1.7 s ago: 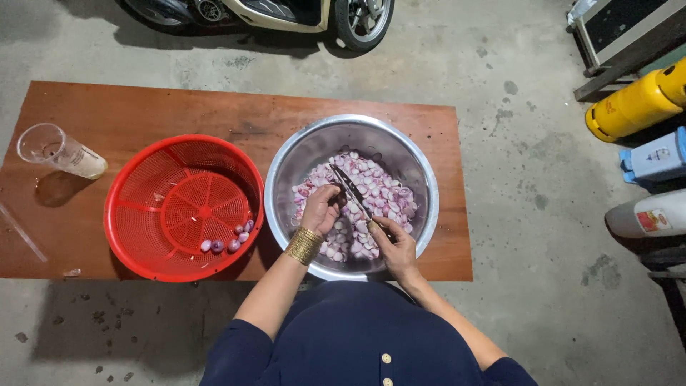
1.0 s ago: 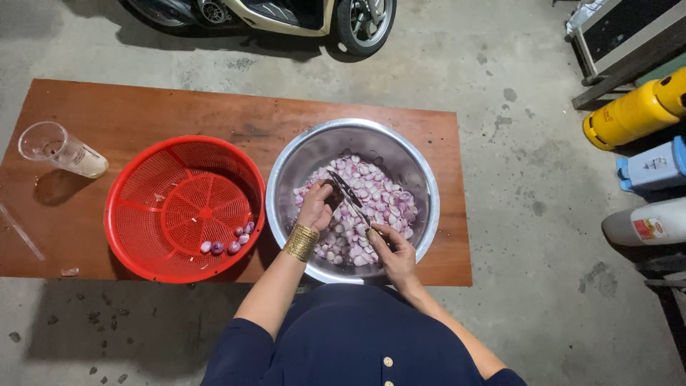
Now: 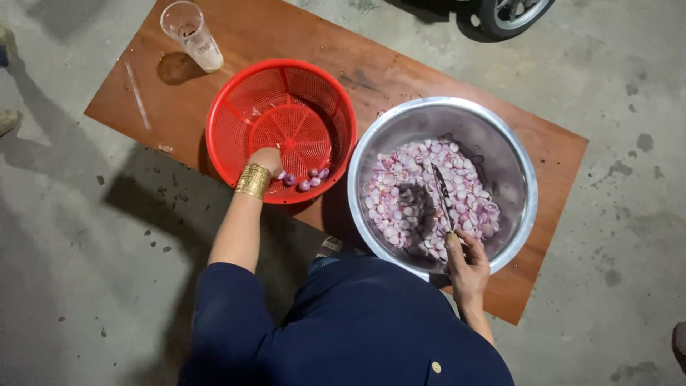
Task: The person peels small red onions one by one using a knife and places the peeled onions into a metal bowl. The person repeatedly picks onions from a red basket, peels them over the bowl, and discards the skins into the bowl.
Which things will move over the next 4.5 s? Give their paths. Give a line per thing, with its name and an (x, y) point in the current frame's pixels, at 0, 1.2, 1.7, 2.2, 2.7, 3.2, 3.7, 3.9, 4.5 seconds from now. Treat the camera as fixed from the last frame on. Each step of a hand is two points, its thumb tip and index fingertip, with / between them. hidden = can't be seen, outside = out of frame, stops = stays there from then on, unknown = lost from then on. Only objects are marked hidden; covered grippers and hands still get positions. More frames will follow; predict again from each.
dark-bladed slicing knife: (445, 206) (432, 205) (440, 193) (432, 197) (441, 193) (438, 198) (439, 196) (434, 202) (445, 194)
small pale purple onion: (280, 175) (412, 178) (426, 189) (407, 177) (423, 185) (418, 180) (420, 182) (408, 174) (429, 187)
left hand: (276, 165)/(274, 164) (415, 167)/(418, 166) (421, 176)/(421, 178) (411, 164)/(415, 165) (420, 176)/(422, 176) (421, 172)/(422, 172) (418, 176)/(416, 174) (412, 164)/(414, 164) (430, 181)/(426, 174)
right hand: (451, 242)/(459, 232) (437, 240)/(445, 231) (442, 230)/(448, 221) (435, 232)/(442, 221) (444, 229)/(450, 221) (441, 235)/(447, 225) (445, 231)/(451, 224) (439, 238)/(446, 228) (450, 230)/(457, 221)

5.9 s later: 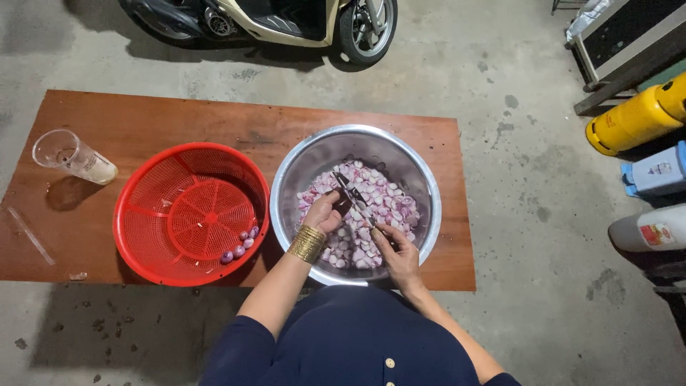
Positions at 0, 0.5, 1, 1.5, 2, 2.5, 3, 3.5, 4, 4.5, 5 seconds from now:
dark-bladed slicing knife: (358, 206) (359, 211) (373, 210) (376, 204) (396, 205) (392, 211) (378, 211) (376, 210) (363, 211) (362, 209) (360, 218)
small red onion: (243, 235) (243, 235) (243, 235) (243, 235) (243, 235) (244, 234) (284, 198) (336, 201) (346, 206) (344, 205) (333, 204)
left hand: (345, 195)/(340, 191) (341, 192)/(338, 186) (362, 201)/(360, 190) (369, 217)/(364, 201) (351, 234)/(343, 233) (248, 234)/(247, 237) (282, 196)/(281, 190) (328, 198)/(331, 190) (346, 204)/(345, 199) (344, 203)/(341, 195) (338, 196)/(336, 194)
right hand: (375, 234)/(378, 223) (375, 238)/(379, 228) (382, 237)/(395, 214) (384, 235)/(401, 211) (405, 232)/(424, 208) (408, 237)/(412, 231) (393, 238)/(396, 231) (396, 241)/(398, 233) (379, 243)/(384, 234) (377, 244)/(382, 234) (372, 249)/(379, 236)

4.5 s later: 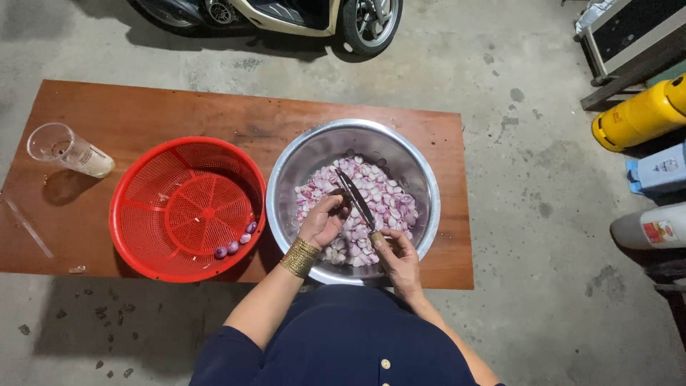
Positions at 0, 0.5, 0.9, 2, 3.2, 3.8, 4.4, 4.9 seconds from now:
dark-bladed slicing knife: (361, 206) (359, 215) (355, 214) (354, 217) (356, 203) (357, 203) (401, 217) (388, 215)
small red onion: (343, 202) (332, 200) (328, 200) (327, 202) (344, 204) (346, 205) (349, 199) (342, 193)
left hand: (344, 199)/(340, 191) (337, 192)/(335, 190) (334, 194)/(333, 192) (331, 192)/(332, 191) (346, 202)/(347, 199) (345, 199)/(344, 197) (350, 203)/(355, 200) (343, 189)/(344, 184)
right hand: (376, 241)/(381, 231) (371, 247)/(378, 234) (370, 244)/(376, 233) (372, 243)/(373, 238) (374, 234)/(379, 226) (377, 236)/(379, 228) (412, 247)/(415, 241) (400, 245)/(404, 239)

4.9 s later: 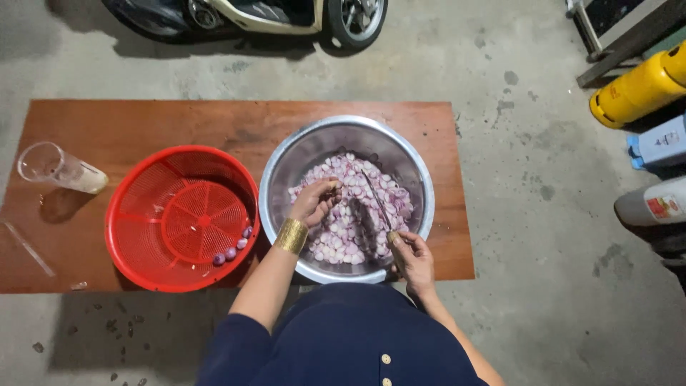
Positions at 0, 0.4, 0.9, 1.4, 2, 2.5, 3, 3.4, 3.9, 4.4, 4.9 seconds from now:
dark-bladed slicing knife: (382, 210) (373, 205) (364, 202) (365, 203) (354, 204) (349, 211) (353, 206) (354, 203) (355, 200) (352, 207) (356, 199)
small red onion: (334, 191) (322, 181) (312, 187) (319, 188) (334, 195) (319, 195) (326, 195) (336, 198) (340, 200) (326, 195) (345, 202)
left hand: (336, 187)/(337, 182) (316, 177)/(321, 173) (308, 189)/(308, 179) (317, 182)/(323, 177) (338, 197)/(333, 182) (323, 186)/(323, 181) (336, 194)/(331, 185) (341, 199)/(335, 192) (342, 200)/(337, 193) (337, 194)/(334, 188) (349, 203)/(345, 198)
right hand: (396, 239)/(399, 233) (387, 234)/(391, 227) (378, 232)/(381, 224) (380, 232)/(383, 224) (372, 235)/(375, 225) (367, 246)/(372, 233) (368, 239)/(372, 229) (370, 234)/(374, 225) (371, 231)/(375, 223) (369, 238)/(372, 229) (373, 231)/(378, 222)

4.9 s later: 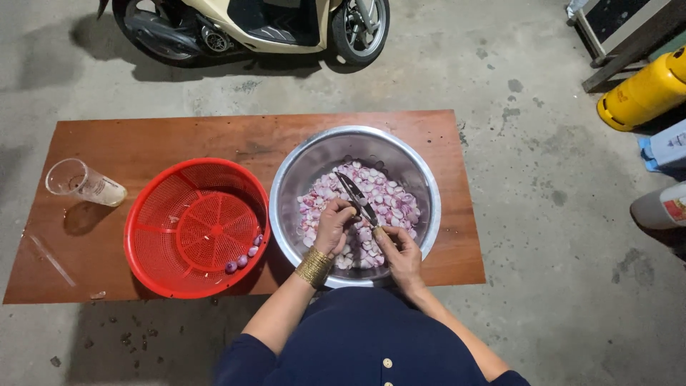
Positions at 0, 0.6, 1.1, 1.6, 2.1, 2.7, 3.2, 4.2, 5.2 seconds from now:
dark-bladed slicing knife: (361, 205) (360, 211) (357, 212) (355, 215) (358, 213) (356, 213) (358, 212) (419, 214) (419, 228)
small red onion: (350, 209) (338, 204) (341, 205) (335, 205) (339, 204) (334, 201) (340, 208) hidden hidden
left hand: (355, 210)/(350, 205) (348, 205)/(343, 199) (344, 204)/(341, 199) (340, 206)/(339, 200) (343, 208)/(340, 204) (340, 205)/(338, 199) (344, 209)/(343, 202) (348, 216)/(353, 216) (222, 198)/(225, 187)
right hand: (379, 235)/(383, 227) (378, 243)/(383, 233) (377, 240)/(379, 234) (374, 240)/(376, 233) (374, 240)/(377, 231) (373, 242)/(378, 234) (373, 241)/(377, 233) (428, 240)/(433, 236) (428, 243)/(435, 238)

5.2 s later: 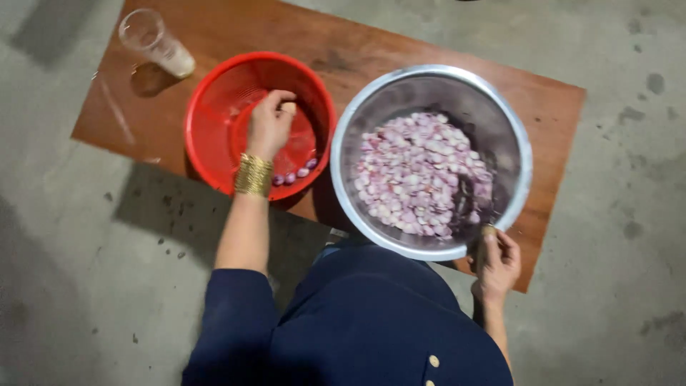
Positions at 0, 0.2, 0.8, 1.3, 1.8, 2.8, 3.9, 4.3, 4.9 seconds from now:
dark-bladed slicing knife: (485, 214) (492, 199) (466, 189) (445, 174) (427, 184) (432, 169) (431, 168) (425, 172) (422, 175)
small red onion: (290, 178) (290, 178) (347, 166) (411, 153) (400, 147) (414, 165) (414, 173) (406, 160) (397, 156)
left hand: (290, 106)/(295, 95) (259, 140)/(258, 140) (310, 125)/(315, 113) (411, 156)/(417, 146) (409, 145)/(403, 136) (420, 173)/(421, 166) (413, 171)/(413, 158) (406, 164)/(408, 151) (406, 162)/(408, 149)
right hand: (487, 233)/(497, 231) (490, 231)/(498, 229) (471, 215)/(477, 217) (452, 206)/(457, 206) (430, 221)/(437, 210) (437, 201)/(439, 202) (434, 206)/(442, 200) (431, 206)/(437, 201) (430, 211)/(438, 204)

